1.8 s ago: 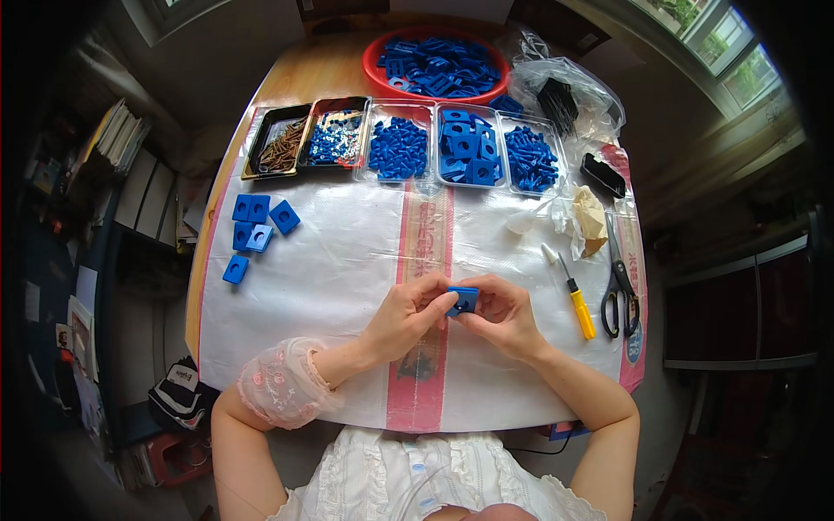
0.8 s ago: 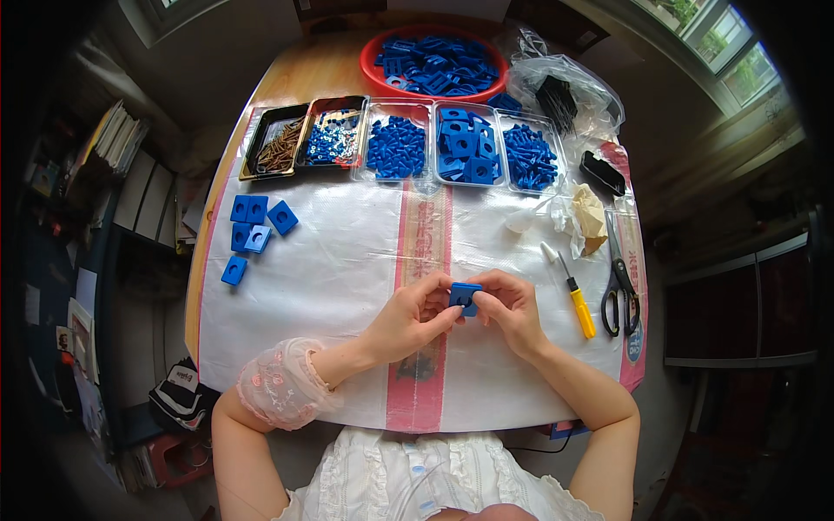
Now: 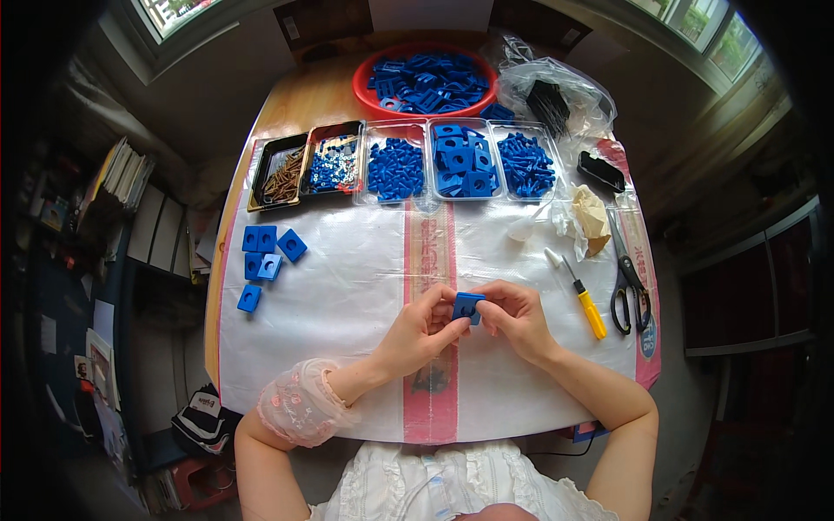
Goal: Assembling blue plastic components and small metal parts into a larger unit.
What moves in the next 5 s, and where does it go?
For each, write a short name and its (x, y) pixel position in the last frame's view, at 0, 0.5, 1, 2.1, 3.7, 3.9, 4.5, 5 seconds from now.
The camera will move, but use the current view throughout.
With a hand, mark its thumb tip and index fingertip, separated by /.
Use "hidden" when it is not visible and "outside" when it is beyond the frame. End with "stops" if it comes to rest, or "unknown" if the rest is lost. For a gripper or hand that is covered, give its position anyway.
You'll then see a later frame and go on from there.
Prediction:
right hand: (478, 305)/(469, 296) (478, 309)/(470, 301) (478, 308)/(469, 302) (472, 321)/(472, 309) (475, 313)/(472, 309) stops

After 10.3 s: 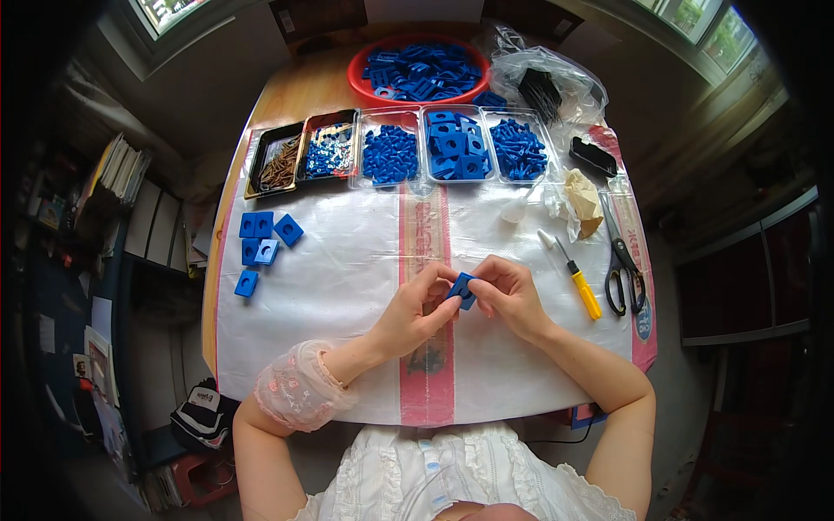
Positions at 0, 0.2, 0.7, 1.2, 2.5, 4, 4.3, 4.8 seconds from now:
left hand: (457, 302)/(459, 285) (457, 302)/(459, 285) (457, 299)/(461, 284) (458, 302)/(460, 286) (458, 301)/(458, 287) (448, 285)/(451, 279) stops

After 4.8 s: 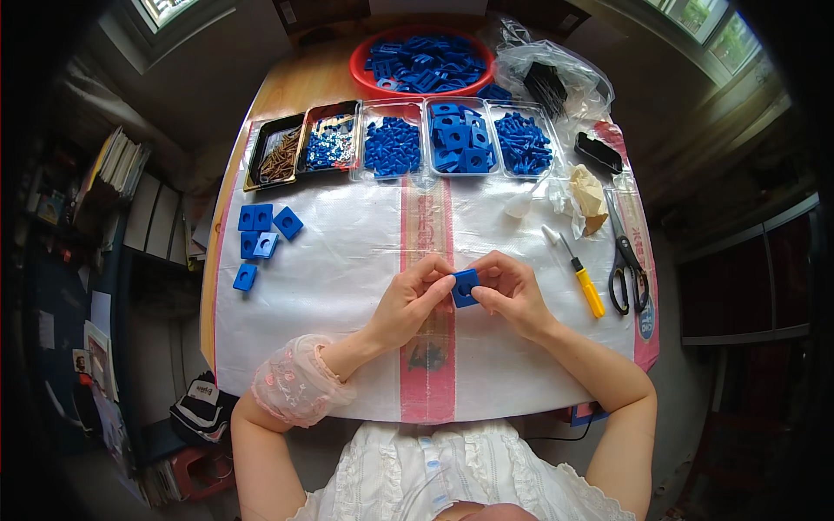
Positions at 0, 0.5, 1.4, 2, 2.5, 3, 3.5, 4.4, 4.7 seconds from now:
left hand: (451, 279)/(455, 283) (451, 280)/(454, 284) (453, 281)/(457, 277) (451, 278)/(455, 274) (452, 279)/(454, 265) (454, 285)/(461, 257) (456, 297)/(465, 268) stops
right hand: (475, 292)/(469, 275) (475, 292)/(469, 275) (475, 283)/(468, 275) (474, 282)/(468, 276) (481, 272)/(474, 267) (477, 277)/(475, 269) (479, 278)/(479, 274) (477, 285)/(476, 275) (477, 286)/(475, 276)

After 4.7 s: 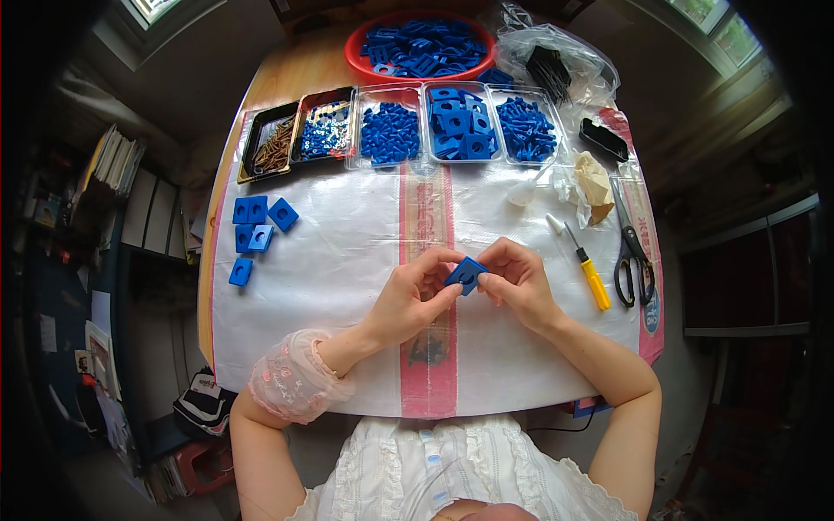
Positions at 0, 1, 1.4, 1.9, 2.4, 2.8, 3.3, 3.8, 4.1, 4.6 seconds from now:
blue square plastic block with hole: (467, 275) (469, 283) (465, 277) (461, 278) (462, 275) (459, 276) (444, 256) (347, 227) (344, 217) (359, 233)
left hand: (456, 291)/(463, 262) (456, 298)/(470, 270) (458, 291)/(464, 266) (452, 284)/(455, 263) (455, 284)/(454, 265) (459, 285)/(460, 266) (442, 253)/(457, 241) (339, 227)/(353, 213) (335, 225)/(347, 206) (352, 243)/(362, 222)

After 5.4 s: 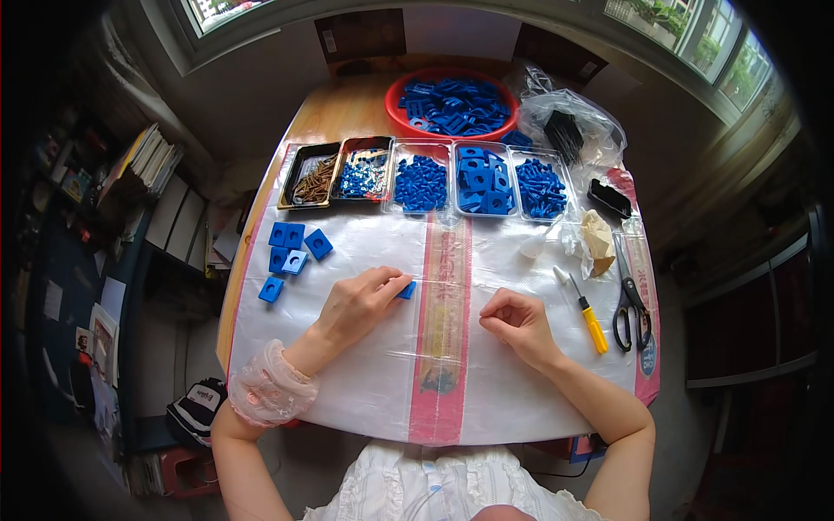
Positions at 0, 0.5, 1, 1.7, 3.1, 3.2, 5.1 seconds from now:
blue square plastic block with hole: (403, 289) (406, 296) (403, 291) (395, 255) stops
blue square plastic block with hole: (318, 244) (318, 244) (318, 244) (317, 241) (370, 257) stops
blue square plastic block with hole: (294, 262) (294, 262) (294, 262) (294, 262) (294, 262) (294, 262) (345, 258)
left hand: (399, 298)/(406, 279) (409, 317)/(411, 281) (404, 308)/(411, 270) (332, 245)/(324, 220) (366, 271)/(373, 241) (367, 268)/(378, 239) (347, 271)/(348, 231)

